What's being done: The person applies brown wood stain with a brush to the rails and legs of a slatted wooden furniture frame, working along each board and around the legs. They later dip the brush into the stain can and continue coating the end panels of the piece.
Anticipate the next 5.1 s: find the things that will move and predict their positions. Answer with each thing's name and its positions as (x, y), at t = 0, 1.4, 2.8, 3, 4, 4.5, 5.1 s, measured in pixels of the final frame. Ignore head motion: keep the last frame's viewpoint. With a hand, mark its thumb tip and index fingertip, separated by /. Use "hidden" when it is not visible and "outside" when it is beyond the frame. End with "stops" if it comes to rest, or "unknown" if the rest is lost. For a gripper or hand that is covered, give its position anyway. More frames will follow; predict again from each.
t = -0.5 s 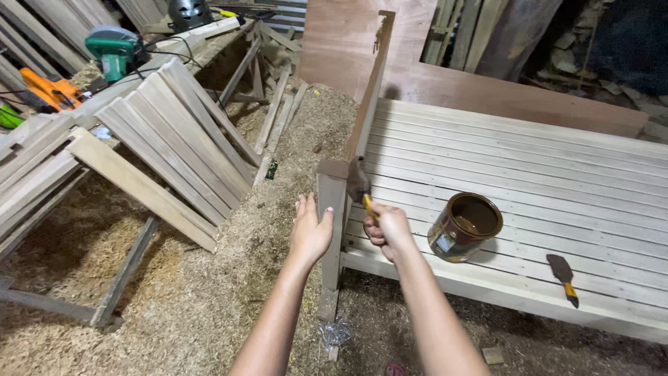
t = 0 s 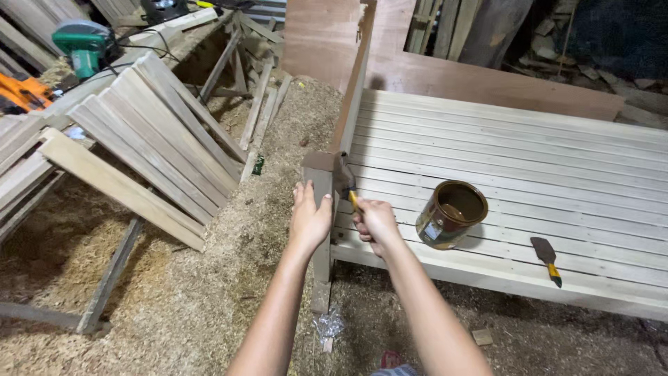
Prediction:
yellow-handled paintbrush: (349, 186) (439, 216) (438, 203) (457, 212) (438, 218) (439, 212) (448, 212)
left hand: (328, 196)/(307, 180) (430, 214)/(416, 203) (404, 223)/(391, 213) (405, 222)/(392, 212) (412, 227)/(400, 217) (413, 226)/(400, 217) (413, 218)/(400, 209)
right hand: (361, 200)/(356, 208) (447, 230)/(445, 227) (456, 212)/(448, 214) (468, 218)/(460, 222) (447, 222)/(444, 230) (446, 216)/(445, 223) (455, 219)/(455, 225)

